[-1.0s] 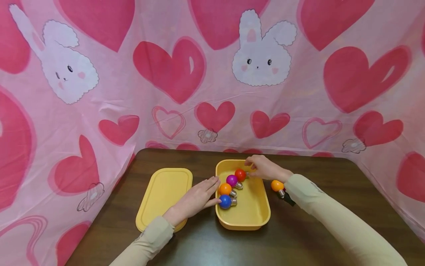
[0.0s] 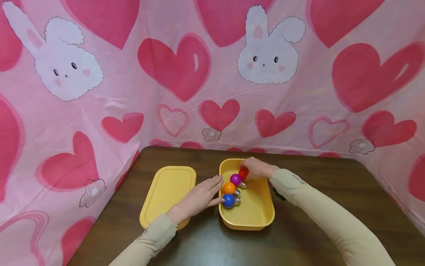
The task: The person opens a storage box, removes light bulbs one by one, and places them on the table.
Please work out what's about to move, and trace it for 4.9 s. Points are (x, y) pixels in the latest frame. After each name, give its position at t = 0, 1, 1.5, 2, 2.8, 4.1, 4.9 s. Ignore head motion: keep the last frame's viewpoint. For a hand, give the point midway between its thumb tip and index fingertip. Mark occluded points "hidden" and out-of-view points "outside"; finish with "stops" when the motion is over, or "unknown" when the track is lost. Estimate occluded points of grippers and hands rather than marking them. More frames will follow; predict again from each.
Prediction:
red light bulb: (244, 174) (244, 177) (245, 176) (248, 172) (264, 168) (303, 177) (310, 187)
right hand: (241, 178) (244, 181) (244, 179) (246, 174) (264, 169) (305, 177) (315, 187)

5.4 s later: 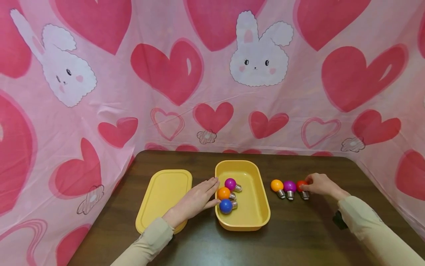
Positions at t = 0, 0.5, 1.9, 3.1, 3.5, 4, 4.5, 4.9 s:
right hand: (306, 188) (306, 188) (300, 175) (256, 175) (245, 179) (235, 181) (232, 183) (229, 185)

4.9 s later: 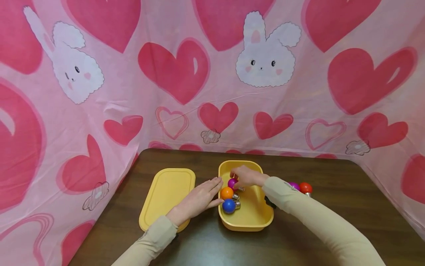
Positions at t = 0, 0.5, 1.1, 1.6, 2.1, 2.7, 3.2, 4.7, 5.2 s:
purple light bulb: (234, 184) (236, 183) (242, 176) (255, 169) (272, 168) (292, 170) (307, 174) (319, 190) (319, 189)
right hand: (233, 185) (235, 185) (241, 178) (253, 170) (271, 168) (292, 170) (308, 174) (323, 189) (323, 190)

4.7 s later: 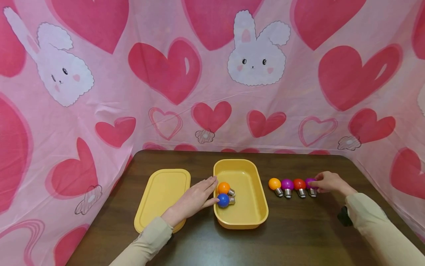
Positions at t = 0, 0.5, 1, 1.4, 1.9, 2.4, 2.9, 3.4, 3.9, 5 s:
right hand: (315, 185) (316, 186) (318, 182) (317, 177) (304, 171) (290, 169) (272, 171) (255, 175) (244, 180) (229, 187)

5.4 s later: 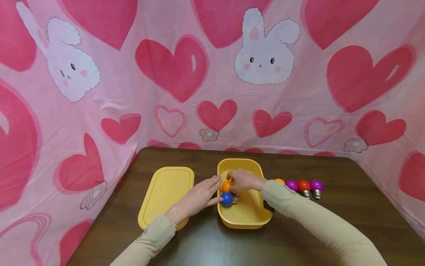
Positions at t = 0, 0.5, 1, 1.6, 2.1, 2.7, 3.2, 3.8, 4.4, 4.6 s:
orange light bulb: (228, 187) (228, 188) (235, 182) (248, 172) (264, 170) (287, 168) (306, 173) (323, 176) (332, 183) (332, 186)
right hand: (229, 188) (228, 190) (235, 184) (247, 173) (263, 170) (288, 168) (308, 173) (328, 177) (338, 182) (339, 186)

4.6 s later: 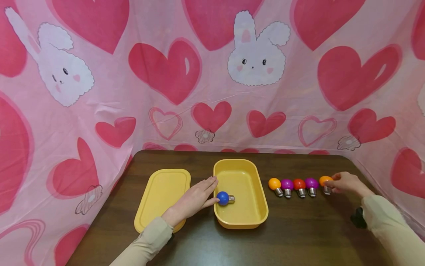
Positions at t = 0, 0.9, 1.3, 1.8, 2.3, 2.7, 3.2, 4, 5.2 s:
right hand: (332, 184) (331, 187) (331, 186) (334, 186) (335, 179) (319, 174) (296, 173) (265, 181) (229, 194)

